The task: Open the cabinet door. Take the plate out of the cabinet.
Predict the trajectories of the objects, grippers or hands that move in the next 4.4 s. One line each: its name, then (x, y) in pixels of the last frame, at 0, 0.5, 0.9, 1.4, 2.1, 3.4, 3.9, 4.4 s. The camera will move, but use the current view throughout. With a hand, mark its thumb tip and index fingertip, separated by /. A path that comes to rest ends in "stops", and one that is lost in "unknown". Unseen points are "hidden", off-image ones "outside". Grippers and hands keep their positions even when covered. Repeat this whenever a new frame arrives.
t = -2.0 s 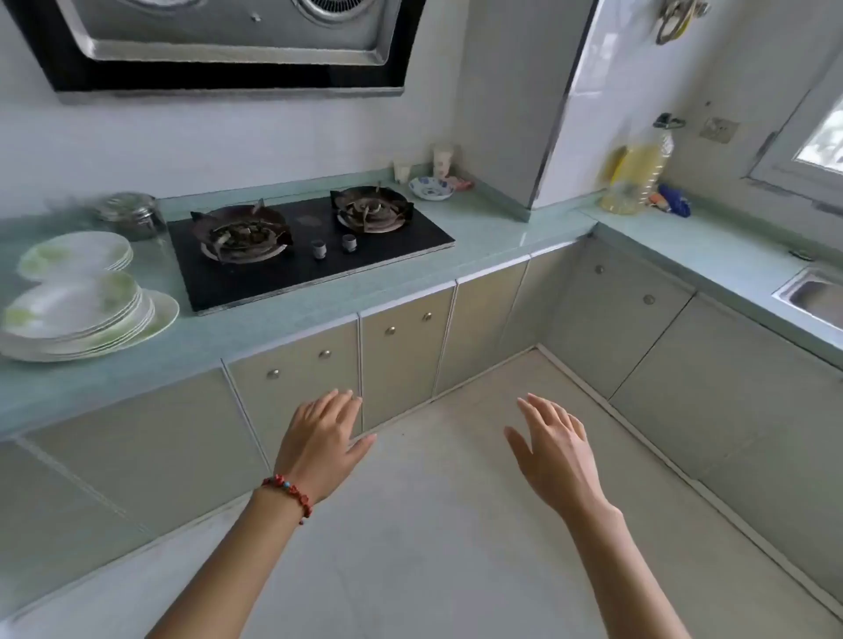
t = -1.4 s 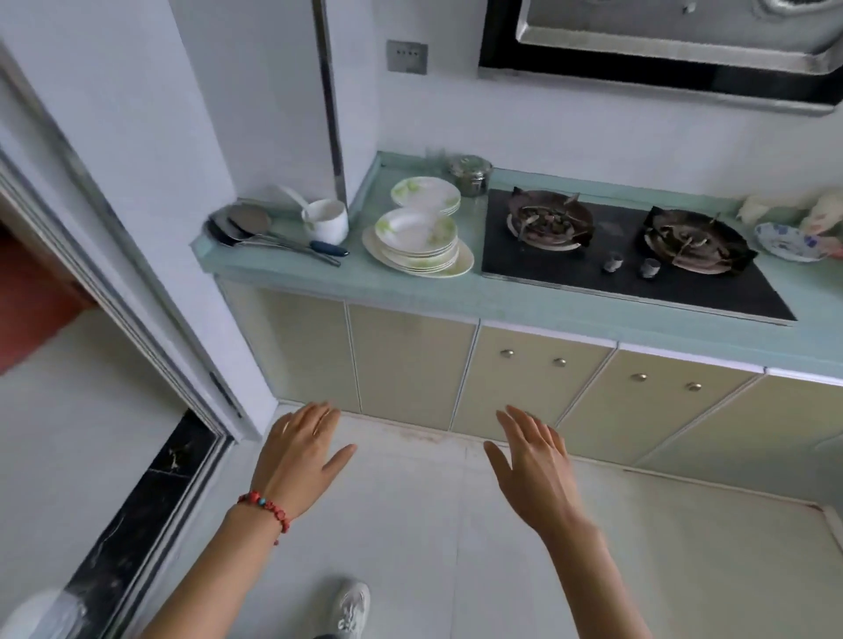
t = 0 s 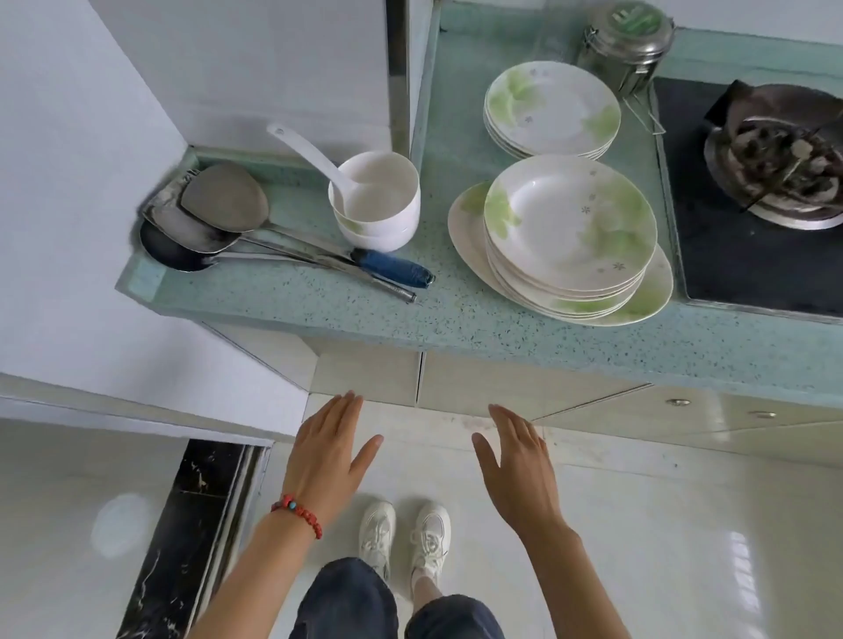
left-hinged olive cabinet door: (360, 372) (360, 372) (340, 370) (291, 386) (267, 422) (214, 407) stops
right-hinged olive cabinet door: (501, 386) (501, 386) (513, 395) (543, 418) (556, 453) stops
left hand: (387, 424)/(359, 404) (389, 350)/(392, 338) (392, 358)/(387, 350) (348, 439)/(341, 444) (246, 532)/(238, 536) (340, 583)/(332, 532) (445, 459)/(420, 445) (441, 405)/(430, 388)
right hand: (476, 431)/(488, 402) (444, 366)/(444, 350) (435, 373)/(445, 367) (455, 446)/(452, 465) (526, 566)/(526, 588) (528, 614)/(552, 580) (529, 491)/(543, 471) (505, 426)/(515, 414)

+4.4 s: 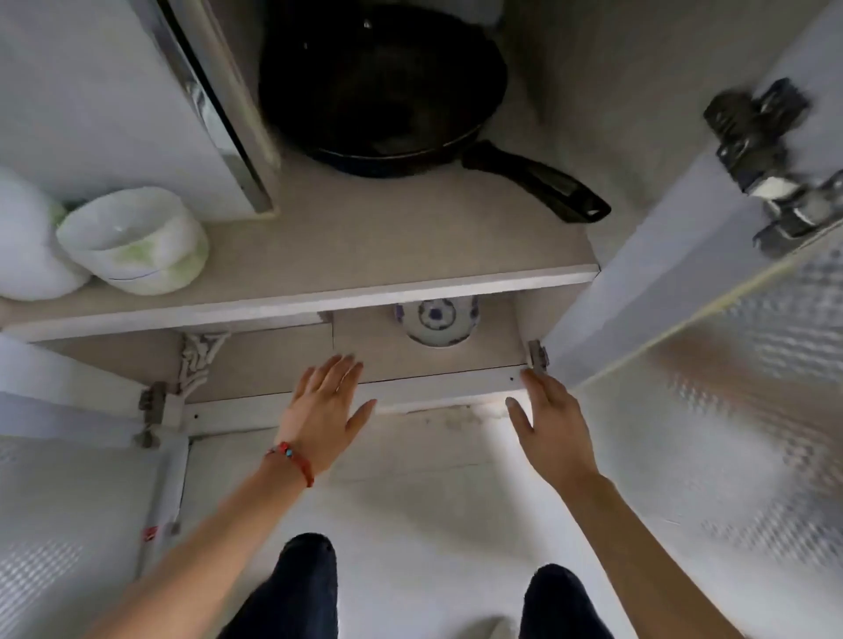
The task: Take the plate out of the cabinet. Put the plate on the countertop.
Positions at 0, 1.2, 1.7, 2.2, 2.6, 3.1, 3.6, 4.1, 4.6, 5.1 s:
blue and white floral plate: (437, 315) (436, 317) (406, 361) (330, 436) (266, 517) (261, 588) outside hidden hidden hidden
left hand: (378, 392)/(356, 367) (398, 319)/(407, 319) (362, 375)/(357, 358) (283, 465)/(274, 450) (216, 564)/(201, 542) outside/(184, 623) outside unknown
right hand: (512, 401)/(524, 375) (475, 319)/(469, 317) (447, 354)/(442, 348) (382, 410)/(371, 410) (319, 481)/(307, 481) (333, 533)/(321, 528) (308, 631)/outside unknown

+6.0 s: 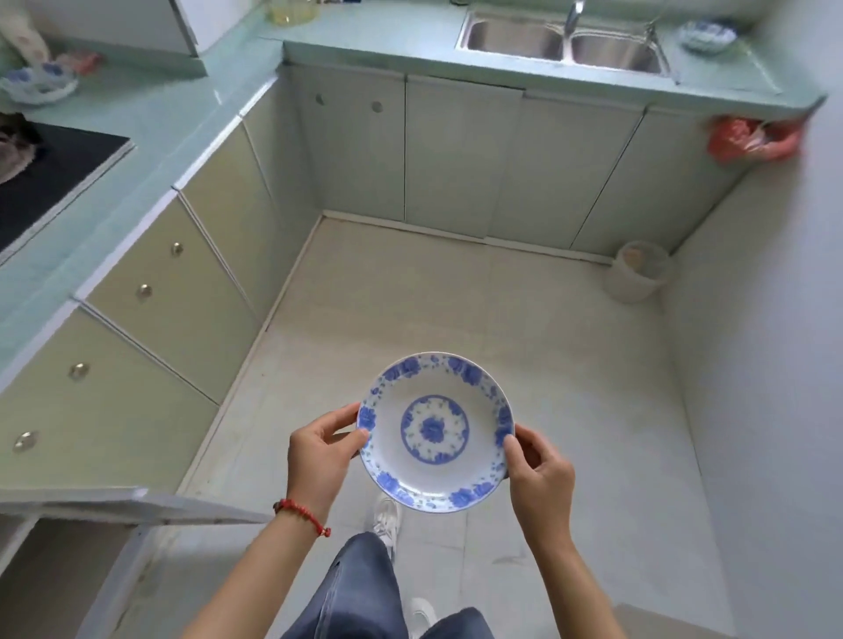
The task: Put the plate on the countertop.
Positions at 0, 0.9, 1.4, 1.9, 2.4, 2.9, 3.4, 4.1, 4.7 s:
blue and white floral plate: (435, 431) (489, 200) (507, 127) (482, 74) (426, 51) (375, 64) (290, 64) (180, 66) (138, 84)
left hand: (367, 433)/(366, 401) (443, 203)/(445, 179) (466, 135)/(470, 110) (446, 83)/(448, 62) (400, 69)/(392, 53) (363, 88)/(348, 67) (276, 91)/(261, 61) (164, 84)/(145, 69) (121, 102)/(100, 77)
right hand: (506, 438)/(499, 428) (537, 212)/(535, 192) (547, 133)/(546, 116) (517, 79)/(515, 61) (454, 45)/(450, 30) (389, 55)/(384, 43) (307, 55)/(300, 42) (202, 53)/(194, 52) (163, 74)/(158, 76)

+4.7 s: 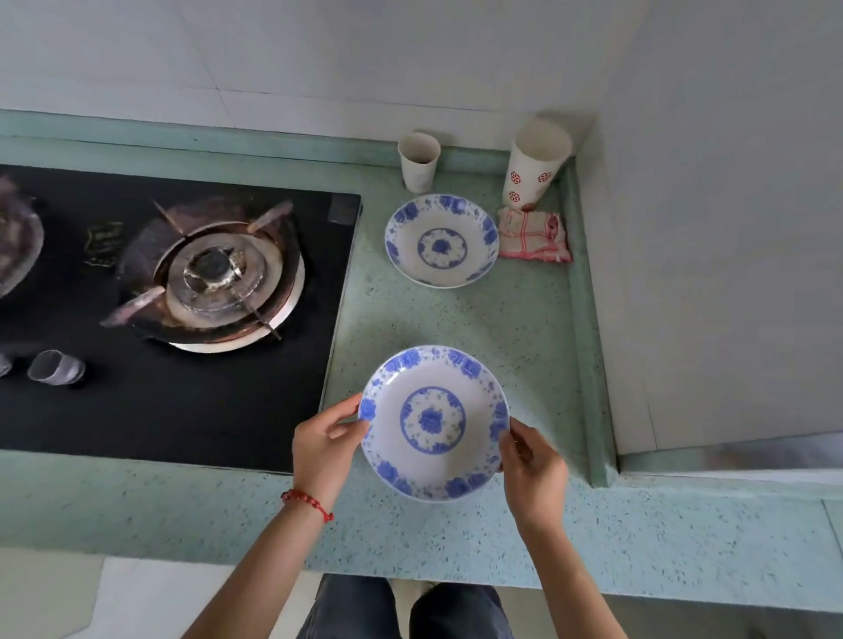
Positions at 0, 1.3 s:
blue and white floral plate: (433, 422) (438, 354)
left hand: (367, 422)/(372, 395) (381, 357)/(380, 331)
right hand: (504, 433)/(499, 422) (500, 358)/(492, 349)

